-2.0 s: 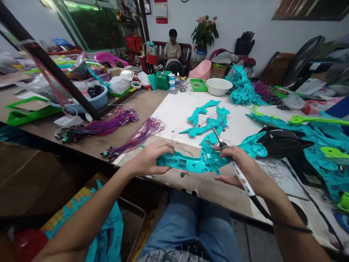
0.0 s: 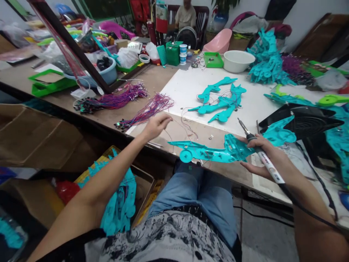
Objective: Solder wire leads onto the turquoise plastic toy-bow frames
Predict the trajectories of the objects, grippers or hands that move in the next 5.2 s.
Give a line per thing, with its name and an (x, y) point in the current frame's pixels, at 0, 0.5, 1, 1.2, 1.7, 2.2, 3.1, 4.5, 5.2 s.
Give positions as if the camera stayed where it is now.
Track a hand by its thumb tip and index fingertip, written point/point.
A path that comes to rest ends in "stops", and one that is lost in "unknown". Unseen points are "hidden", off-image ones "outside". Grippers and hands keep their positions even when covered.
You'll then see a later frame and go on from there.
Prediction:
white soldering iron: (266, 162) (229, 141) (224, 140) (224, 139) (199, 155) (211, 151) (217, 138) (244, 169) (234, 164)
turquoise toy-bow frame: (236, 149) (215, 131) (211, 132) (212, 130) (211, 135) (211, 135) (212, 130) (223, 139) (222, 136)
thin red-purple wire lead: (167, 132) (168, 165) (181, 159) (170, 148) (180, 136) (182, 142) (162, 129) (165, 131) (166, 131)
left hand: (170, 121)/(172, 123) (157, 184)/(160, 177) (183, 169)/(179, 172) (165, 157)/(165, 164) (169, 119)/(173, 124) (166, 107)/(168, 113) (162, 128)/(159, 135) (203, 142)/(201, 144) (199, 136)/(198, 138)
right hand: (240, 161)/(247, 147) (216, 140)/(218, 131) (213, 139)/(216, 131) (211, 137)/(217, 129) (185, 148)/(190, 144) (193, 148)/(202, 139) (208, 135)/(211, 129) (226, 153)/(223, 151) (217, 149)/(213, 147)

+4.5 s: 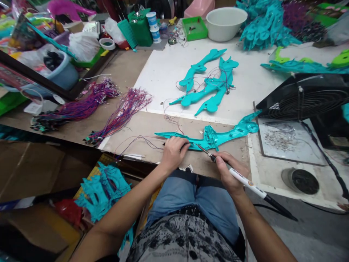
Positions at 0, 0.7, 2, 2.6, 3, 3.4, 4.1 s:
white soldering iron: (240, 178) (227, 175) (201, 164) (221, 173) (233, 168) (234, 151) (234, 149)
thin red-purple wire lead: (141, 140) (140, 141) (126, 157) (132, 165) (105, 177) outside hidden
left hand: (189, 144)/(188, 145) (183, 138)/(183, 141) (177, 149)/(176, 150) (115, 168)/(117, 174) (109, 157)/(106, 176) outside (168, 134)/(169, 129)
right hand: (217, 157)/(213, 156) (205, 155)/(199, 153) (178, 152)/(180, 141) (188, 154)/(196, 141) (211, 152)/(211, 143) (221, 142)/(220, 137) (219, 139)/(220, 131)

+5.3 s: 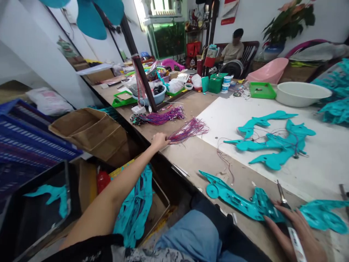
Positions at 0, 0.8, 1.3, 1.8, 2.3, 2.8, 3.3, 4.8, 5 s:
white soldering iron: (293, 236) (290, 236) (291, 236) outside outside outside (312, 229) outside outside
turquoise toy-bow frame: (263, 206) (260, 205) (261, 204) (278, 223) (278, 223) (278, 223) (272, 210) (276, 196) (276, 195)
thin red-purple wire lead: hidden (210, 93) (191, 40) (269, 87) (269, 214) (262, 215) (253, 193) (258, 185) (256, 185)
left hand: (169, 139)/(166, 140) (206, 46)/(213, 57) (186, 46)/(189, 49) (246, 50)/(242, 64) (247, 237)/(259, 214) (261, 210)/(255, 206) (238, 198)/(237, 202) (250, 196)/(251, 198) (250, 195)/(251, 198)
right hand: (267, 219)/(273, 206) (266, 216)/(272, 205) (265, 214)/(271, 204) (291, 174)/(334, 161) (348, 255)/outside (287, 245)/(295, 240) (293, 203)/(281, 195) (291, 247)/(288, 237) (287, 237)/(286, 224)

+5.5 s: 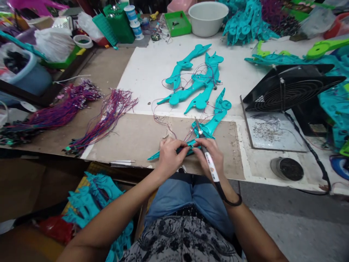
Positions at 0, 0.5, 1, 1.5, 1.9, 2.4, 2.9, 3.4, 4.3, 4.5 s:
white soldering iron: (210, 163) (237, 194) (231, 195) (248, 199) (334, 176) (331, 161) (306, 179) (239, 196) (232, 191) (230, 190)
left hand: (188, 148)/(188, 149) (189, 148)/(189, 151) (190, 148)/(189, 152) (190, 148)/(189, 152) (189, 148)/(189, 151) (187, 145)/(186, 145) (180, 142)/(181, 143) (180, 150)/(181, 151) (183, 150)/(183, 153) (183, 150)/(183, 153)
right hand: (198, 149)/(197, 140) (213, 169)/(208, 164) (210, 172)/(204, 166) (220, 171)/(215, 165) (301, 148)/(293, 144) (300, 137)/(294, 136) (263, 153)/(257, 150) (211, 171)/(205, 166) (203, 167)/(197, 164) (203, 167)/(196, 164)

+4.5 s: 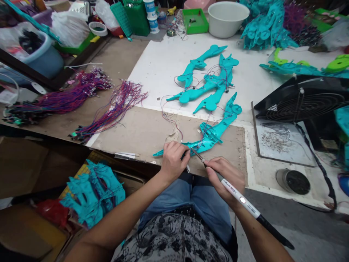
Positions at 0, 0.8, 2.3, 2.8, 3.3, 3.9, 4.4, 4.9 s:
white soldering iron: (238, 196) (255, 196) hidden hidden (259, 188) (256, 182) (250, 173) (245, 165)
turquoise toy-bow frame: (210, 136) (211, 136) (77, 202) (94, 199) hidden hidden hidden hidden
turquoise toy-bow frame: (197, 64) (197, 64) (197, 64) (197, 64) (197, 64) (197, 64) (201, 57) outside
left hand: (189, 150)/(189, 153) (189, 150)/(189, 152) (77, 247)/(59, 240) (102, 216)/(94, 218) (85, 181)/(79, 178) (192, 69)/(189, 66) (197, 69)/(193, 68) outside
right hand: (210, 169)/(204, 165) (227, 166)/(223, 160) unknown

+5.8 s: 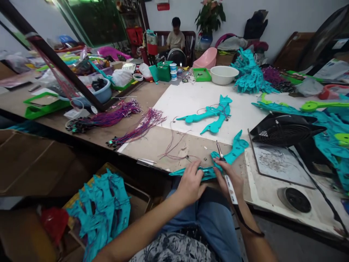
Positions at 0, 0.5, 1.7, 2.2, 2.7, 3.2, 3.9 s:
white soldering iron: (229, 185) (224, 181) (228, 183) (228, 182) (227, 182) (228, 183) (263, 237)
thin red-purple wire lead: (176, 154) (180, 154) (166, 148) (165, 150) (167, 146) (176, 156) (166, 152)
left hand: (206, 183)/(206, 178) (172, 147)/(168, 144) (201, 162)/(205, 162) (189, 182)/(191, 182) (174, 162)/(177, 159) (174, 158)/(175, 160) (211, 172)/(210, 171)
right hand: (215, 169)/(215, 161) (212, 169)/(213, 161) (217, 169)/(215, 161) (216, 169)/(215, 161) (215, 170)/(215, 161) (215, 170)/(215, 161) (233, 200)/(229, 195)

